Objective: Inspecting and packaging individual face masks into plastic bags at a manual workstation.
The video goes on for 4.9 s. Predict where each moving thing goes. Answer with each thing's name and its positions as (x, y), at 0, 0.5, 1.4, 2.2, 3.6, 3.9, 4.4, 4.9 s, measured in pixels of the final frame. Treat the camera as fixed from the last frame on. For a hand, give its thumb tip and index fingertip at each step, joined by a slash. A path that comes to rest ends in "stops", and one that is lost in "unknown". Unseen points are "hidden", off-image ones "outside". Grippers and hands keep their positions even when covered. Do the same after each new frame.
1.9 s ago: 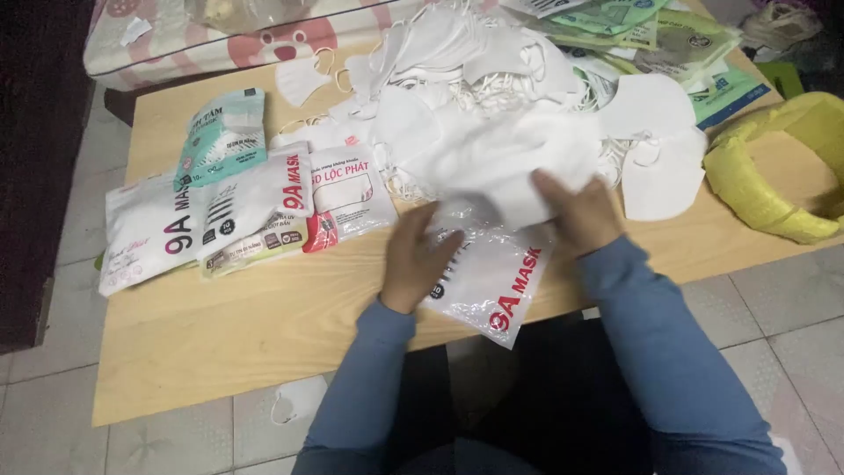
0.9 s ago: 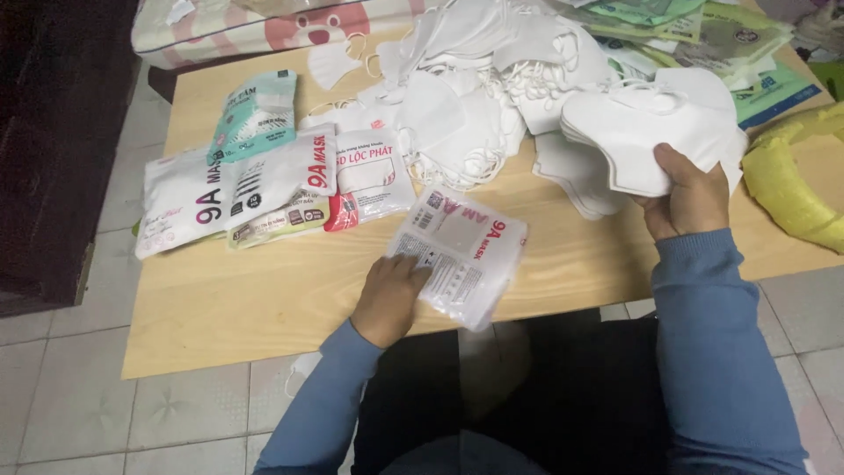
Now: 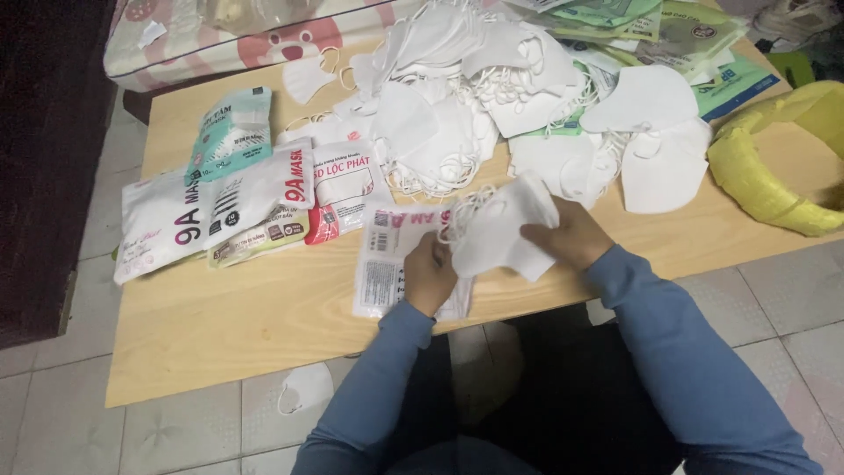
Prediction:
stack of white face masks: (505, 230) (489, 239) (453, 249) hidden hidden hidden hidden hidden
clear 9A MASK plastic bag with red lettering: (402, 253) (412, 247) (450, 264) (277, 111) (295, 116) stops
left hand: (449, 246)/(446, 247) (458, 247)/(450, 235) (413, 242)/(366, 209) (257, 151)/(253, 120) (468, 208)/(475, 204) (469, 208)/(475, 204) (472, 208)/(478, 206) (473, 212)/(472, 201)
right hand: (522, 233)/(526, 203) (495, 245)/(503, 216) (488, 241)/(497, 220) (559, 183)/(559, 164) (561, 190)/(568, 182) (564, 195)/(573, 178) (561, 186)/(571, 178) (515, 236)/(513, 229)

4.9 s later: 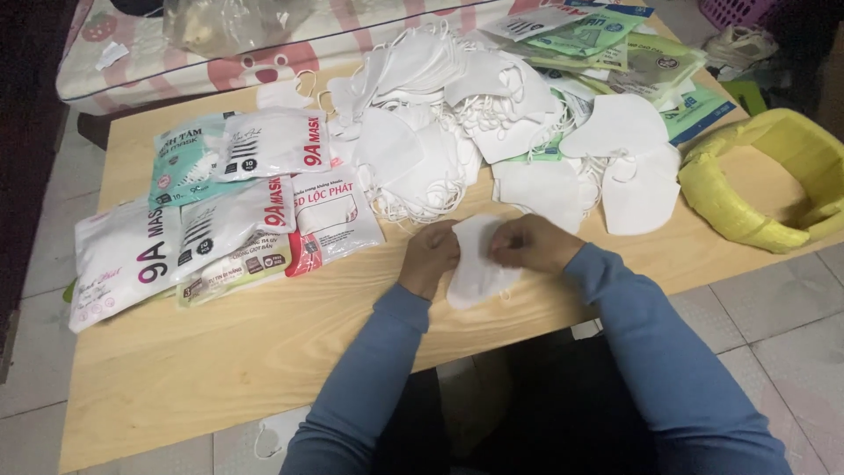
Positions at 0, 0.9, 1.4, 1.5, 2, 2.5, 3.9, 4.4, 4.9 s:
stack of white face masks: (477, 261) (465, 227) (472, 237) (468, 239) (462, 237) (464, 244) stops
left hand: (455, 235)/(454, 225) (446, 227)/(440, 214) (451, 223)/(457, 218) (444, 226)/(449, 220) (435, 228)/(407, 195) (444, 222)/(442, 215) (448, 219)/(443, 215) (439, 220)/(431, 201) (441, 221)/(437, 209)
right hand: (498, 258)/(496, 252) (530, 188)/(533, 188) (466, 228)/(462, 225) (468, 228)/(463, 226) (548, 189)/(547, 186) (543, 208)/(539, 193) (529, 219)/(531, 211) (531, 208)/(532, 198) (557, 190)/(553, 186)

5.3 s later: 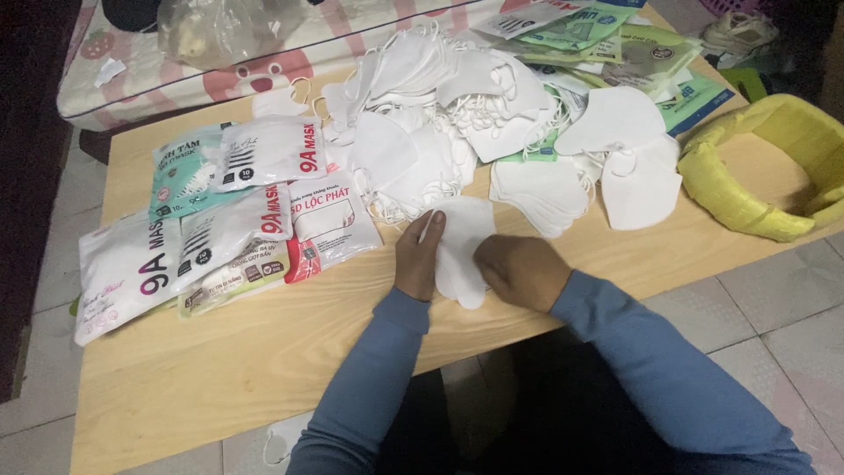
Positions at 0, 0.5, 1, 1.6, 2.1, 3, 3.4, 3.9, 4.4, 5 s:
right hand: (483, 268)/(477, 258) (560, 200)/(554, 187) (557, 196)/(558, 194) (479, 251)/(479, 245) (557, 202)/(551, 187) (487, 242)/(484, 235) (538, 208)/(538, 194) (555, 202)/(551, 193) (463, 256)/(462, 253) (548, 200)/(549, 196)

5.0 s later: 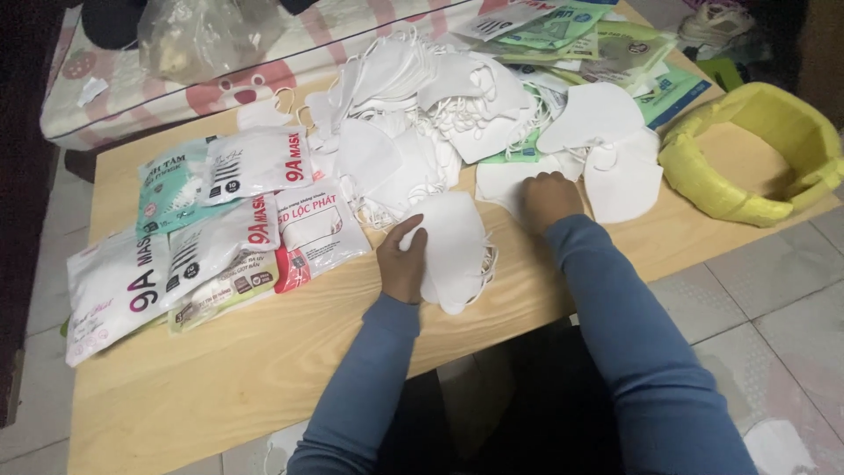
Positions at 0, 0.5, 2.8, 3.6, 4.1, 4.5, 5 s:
stack of white face masks: (450, 248) (444, 245) (359, 251) (400, 217) (404, 221) (418, 224) (420, 229)
right hand: (533, 198)/(534, 194) (462, 256)/(462, 252) (412, 258)/(404, 214) (431, 228)/(431, 181) (472, 223)/(462, 206) (472, 218)/(461, 194) (469, 218)/(457, 202)

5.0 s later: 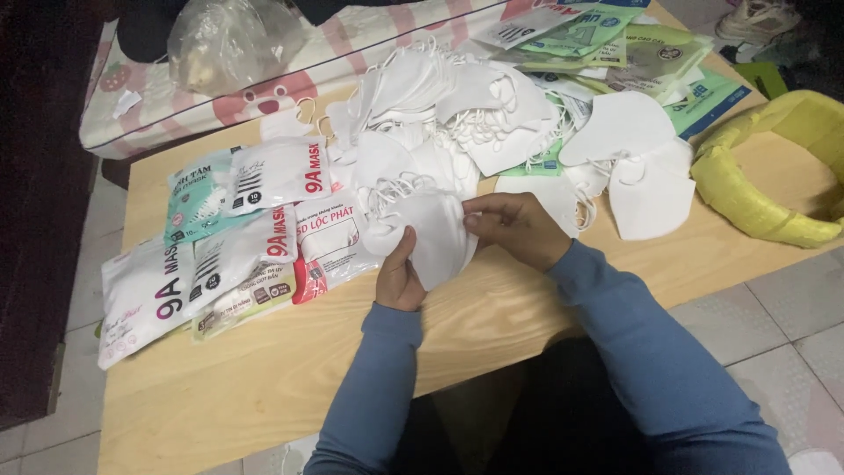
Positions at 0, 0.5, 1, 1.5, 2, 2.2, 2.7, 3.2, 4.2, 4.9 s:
right hand: (472, 223)/(461, 207) (476, 219)/(465, 205) (474, 213)/(465, 215) (473, 217)/(462, 207) (472, 218)/(464, 179) (472, 220)/(460, 202) (468, 226)/(460, 202) (475, 232)/(463, 202) (470, 228)/(462, 204) (469, 225)/(456, 204)

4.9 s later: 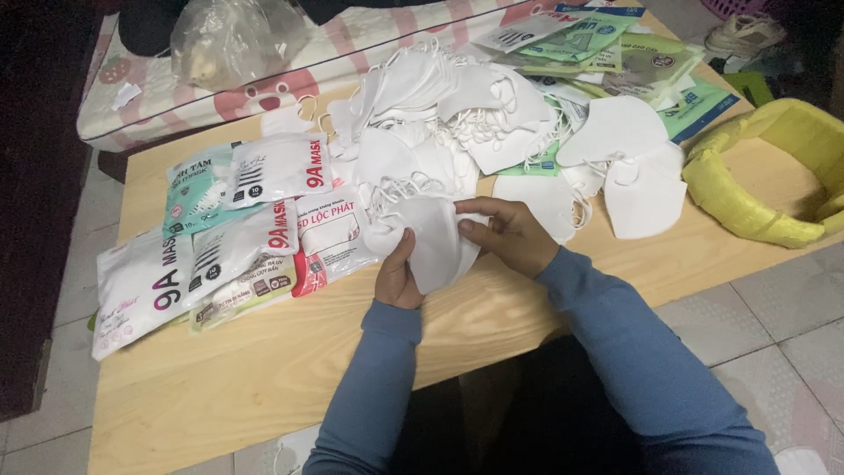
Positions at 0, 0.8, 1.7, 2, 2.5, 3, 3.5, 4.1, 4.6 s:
stack of white face masks: (425, 237) (424, 238) (426, 237) (427, 237) (426, 237) (427, 238) (428, 238) (448, 234) (400, 216)
left hand: (408, 234)/(422, 220) (407, 233)/(423, 220) (405, 234)/(418, 219) (405, 235)/(418, 220) (408, 233)/(421, 218) (410, 234)/(420, 220) (410, 235)/(422, 221) (458, 259)/(445, 237) (419, 229)/(409, 219)
right hand: (469, 228)/(455, 207) (470, 241)/(460, 207) (470, 235)/(458, 190) (470, 231)/(460, 187) (471, 229)/(460, 200) (464, 230)/(456, 197) (463, 236)/(455, 197) (481, 239)/(484, 223) (552, 181)/(548, 165)

